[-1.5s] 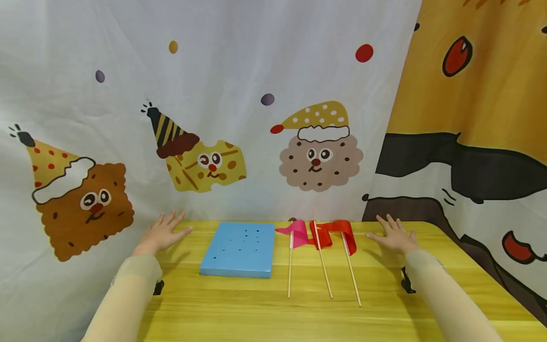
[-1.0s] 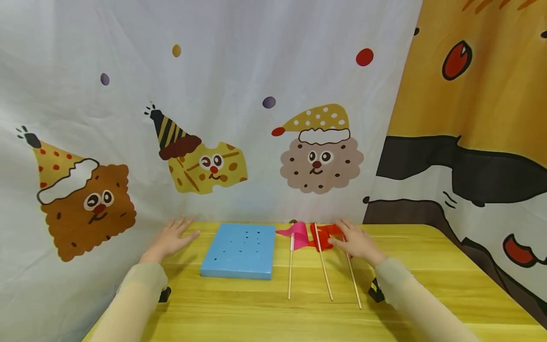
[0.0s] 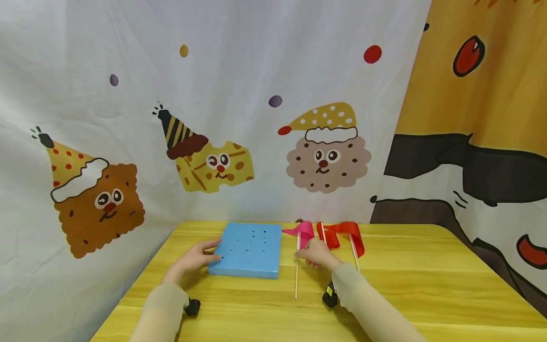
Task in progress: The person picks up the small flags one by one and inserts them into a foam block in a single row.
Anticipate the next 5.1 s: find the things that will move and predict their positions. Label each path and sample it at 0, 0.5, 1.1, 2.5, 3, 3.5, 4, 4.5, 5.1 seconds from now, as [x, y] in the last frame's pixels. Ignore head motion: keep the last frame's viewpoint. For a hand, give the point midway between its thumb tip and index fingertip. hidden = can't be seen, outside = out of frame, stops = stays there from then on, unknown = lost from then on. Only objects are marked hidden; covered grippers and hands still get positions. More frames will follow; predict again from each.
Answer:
pink flag on a wooden stick: [298, 248] [298, 248] [297, 246] [248, 201] [235, 195] [234, 191] [232, 192] [232, 197] [235, 197]
right hand: [302, 260] [300, 261] [304, 261] [256, 218] [238, 212] [235, 206] [232, 207] [232, 211] [234, 211]

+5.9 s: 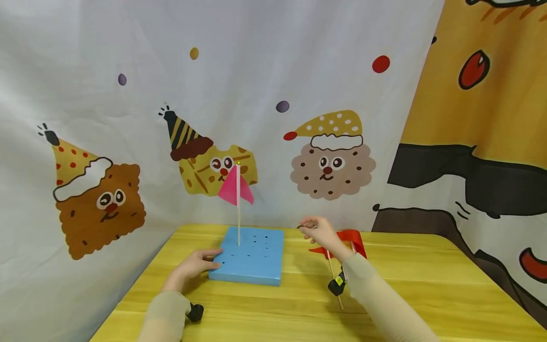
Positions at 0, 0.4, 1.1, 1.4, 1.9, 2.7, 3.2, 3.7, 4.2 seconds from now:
red flag on a wooden stick: [329, 256] [329, 256] [332, 256] [331, 256] [327, 256] [327, 249] [314, 219] [288, 195] [266, 185]
right hand: [301, 228] [331, 254] [336, 273] [334, 274] [335, 269] [327, 255] [316, 232] [291, 213] [268, 206]

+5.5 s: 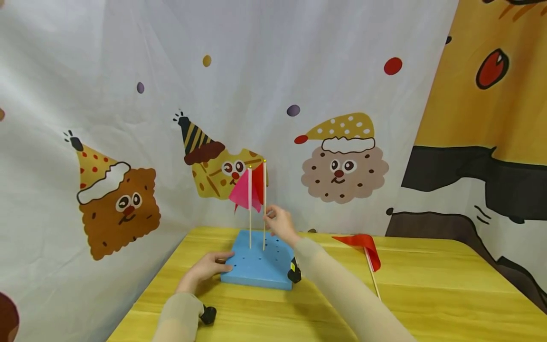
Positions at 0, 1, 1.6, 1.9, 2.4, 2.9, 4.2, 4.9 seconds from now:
red flag on a wooden stick: [370, 263] [370, 263] [370, 263] [370, 263] [370, 263] [375, 262] [360, 239] [339, 214]
right hand: [264, 217] [270, 221] [334, 244] [366, 252] [380, 278] [379, 287] [366, 259] [344, 232]

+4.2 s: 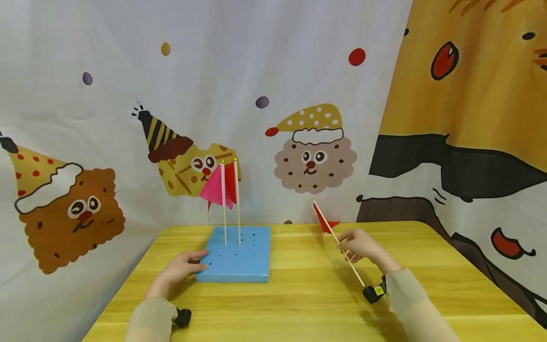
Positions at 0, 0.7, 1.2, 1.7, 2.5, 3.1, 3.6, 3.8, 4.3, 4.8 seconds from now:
red flag on a wooden stick: [330, 229] [310, 206] [285, 192] [258, 188] [252, 191] [251, 197] stops
right hand: [339, 247] [317, 222] [290, 211] [263, 210] [253, 213] [252, 216] [252, 217] [252, 216] [256, 215] [294, 214]

